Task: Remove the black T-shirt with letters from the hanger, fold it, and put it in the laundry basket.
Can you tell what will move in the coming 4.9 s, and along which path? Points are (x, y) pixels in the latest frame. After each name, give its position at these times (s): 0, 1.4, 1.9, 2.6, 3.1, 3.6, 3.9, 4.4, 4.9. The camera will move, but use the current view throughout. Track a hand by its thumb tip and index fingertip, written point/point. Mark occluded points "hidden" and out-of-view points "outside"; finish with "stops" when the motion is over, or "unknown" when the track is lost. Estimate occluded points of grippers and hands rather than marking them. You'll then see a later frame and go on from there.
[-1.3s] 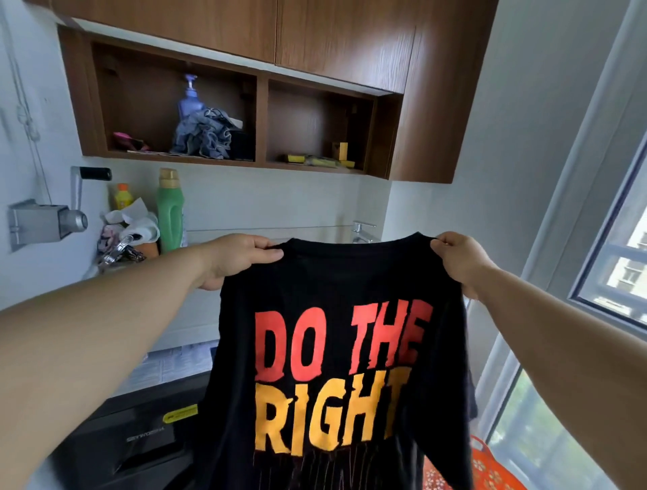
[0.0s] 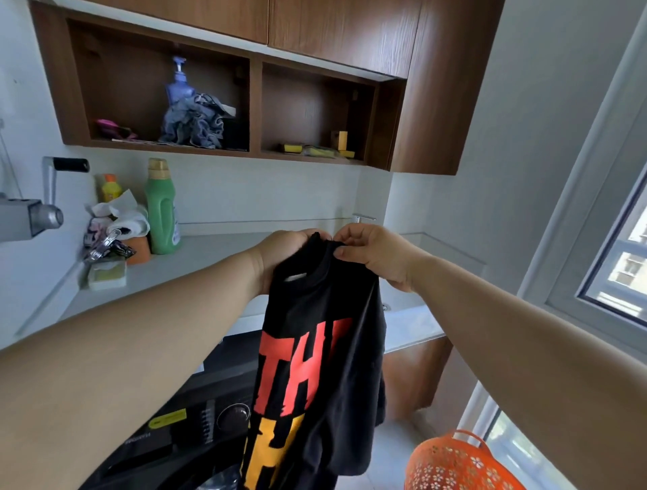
black T-shirt with red and yellow letters: (315, 379) (295, 391) (301, 391) (283, 396) (293, 387) (298, 388) (302, 390) (295, 373) (281, 390)
left hand: (326, 240)/(332, 245) (301, 267)/(309, 277) (298, 256)/(331, 273) (273, 251)/(296, 256) (283, 247)/(292, 251) (264, 231)/(283, 239) (259, 250)/(286, 259) (280, 239)/(314, 241) (232, 243)/(254, 244)
right hand: (334, 255)/(332, 250) (369, 313)/(343, 303) (356, 319)/(333, 316) (377, 325)/(347, 330) (348, 295)/(322, 300) (374, 309)/(364, 318) (383, 310)/(348, 311) (383, 329)/(379, 328) (353, 343)/(371, 343)

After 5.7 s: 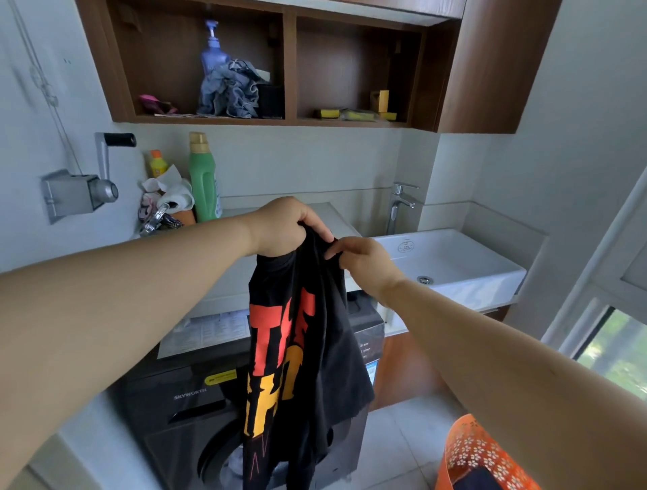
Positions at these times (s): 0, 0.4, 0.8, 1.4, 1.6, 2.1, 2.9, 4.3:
black T-shirt with red and yellow letters: (301, 359) (306, 368) (314, 352) (315, 351) (322, 357) (316, 367) (316, 367) (357, 340)
left hand: (290, 230)/(332, 238) (296, 221)/(338, 232) (284, 207)/(319, 214) (316, 205)/(328, 209) (319, 206)/(329, 213) (311, 234)/(324, 230) (315, 220)/(327, 215) (316, 205)/(324, 205)
right hand: (346, 263)/(325, 257) (334, 267)/(325, 266) (392, 270)/(398, 264) (386, 301)/(387, 275) (369, 299)/(336, 265) (336, 279)/(317, 255) (356, 303)/(358, 304) (454, 293)/(452, 290)

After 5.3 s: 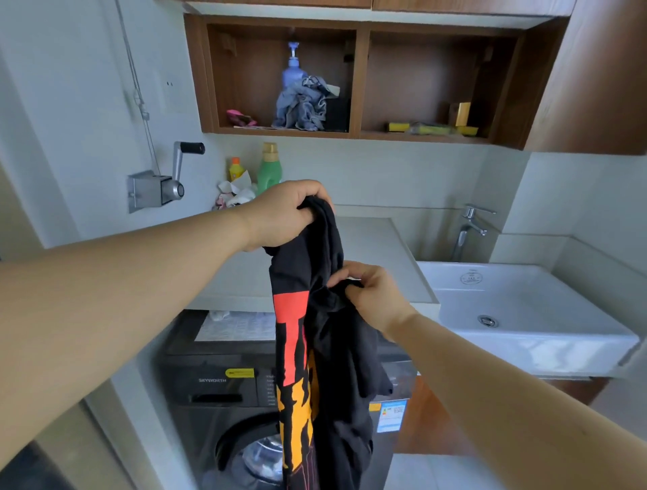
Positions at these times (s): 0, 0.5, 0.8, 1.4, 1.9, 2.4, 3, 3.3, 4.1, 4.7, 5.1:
black T-shirt with red and yellow letters: (321, 369) (269, 332) (255, 326) (259, 331) (254, 343) (245, 338) (285, 293) (309, 282) (342, 285) (347, 271) (338, 280)
left hand: (311, 211)/(333, 215) (273, 194)/(294, 196) (264, 184)/(273, 181) (233, 194)/(245, 194) (244, 224)/(259, 221) (245, 224)/(270, 223) (244, 134)/(254, 133) (279, 160)/(272, 158) (315, 224)/(306, 218) (301, 205)/(297, 207) (306, 223)/(295, 224)
right hand: (354, 294)/(329, 288) (322, 276)/(304, 255) (330, 292)/(294, 284) (377, 262)/(359, 264) (327, 324)/(318, 332) (290, 269)/(272, 263) (369, 218)/(344, 215) (377, 221)/(374, 222) (375, 240)/(381, 241) (404, 223)/(403, 225) (390, 235)/(397, 239)

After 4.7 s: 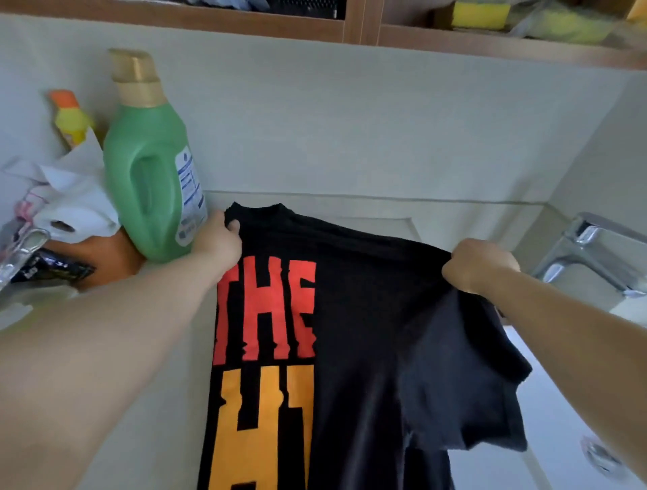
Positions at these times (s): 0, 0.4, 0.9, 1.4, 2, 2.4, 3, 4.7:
black T-shirt with red and yellow letters: (334, 394) (313, 380) (324, 374) (311, 383) (311, 385) (315, 381) (334, 374) (333, 372)
left hand: (229, 218)/(222, 217) (250, 242)/(229, 241) (421, 268)/(396, 245) (293, 277)/(273, 264) (291, 283)/(280, 273) (301, 274)/(309, 267) (409, 228)/(413, 229) (354, 258)/(343, 242)
right hand: (462, 269)/(460, 274) (421, 276)/(431, 281) (418, 259)/(422, 263) (440, 299)/(442, 315) (455, 299)/(457, 276) (474, 258)/(466, 259) (446, 240)/(437, 262) (478, 320)/(477, 319)

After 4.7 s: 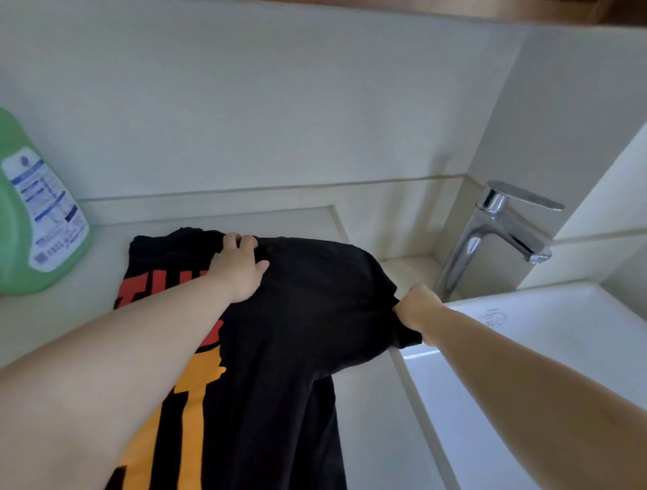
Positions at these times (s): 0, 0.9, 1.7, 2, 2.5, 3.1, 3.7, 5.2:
black T-shirt with red and yellow letters: (248, 389) outside outside outside outside outside outside (226, 464)
left hand: (265, 258)/(253, 241) (39, 427)/(37, 424) outside outside unknown
right hand: (400, 305)/(399, 304) (343, 443)/(349, 443) outside outside outside outside outside (367, 292)/(382, 299)

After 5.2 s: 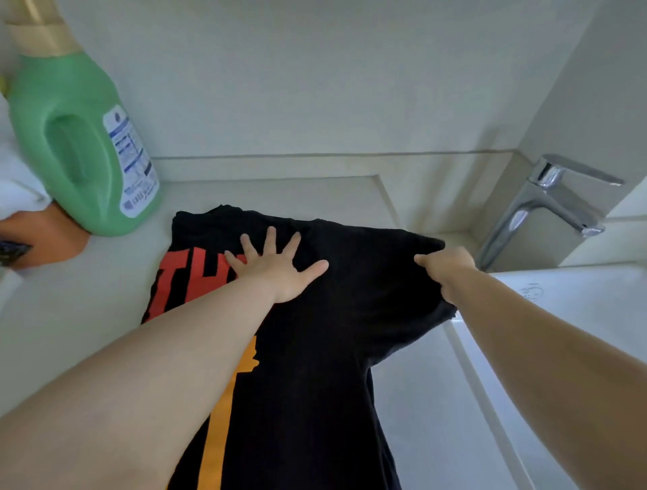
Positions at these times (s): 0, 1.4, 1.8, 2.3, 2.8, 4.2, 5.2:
black T-shirt with red and yellow letters: (283, 389) (286, 394) (279, 391) (282, 381) (288, 351) (301, 385) outside
left hand: (325, 261)/(295, 231) (227, 252)/(220, 247) (268, 272)/(250, 237) (221, 220)/(195, 221) (193, 168)/(191, 168) (269, 282)/(251, 237) outside/(128, 469)
right hand: (413, 254)/(426, 263) (321, 246)/(342, 224) (301, 247)/(319, 222) (307, 226)/(323, 213) (333, 173)/(320, 164) (276, 263)/(311, 221) outside/(459, 436)

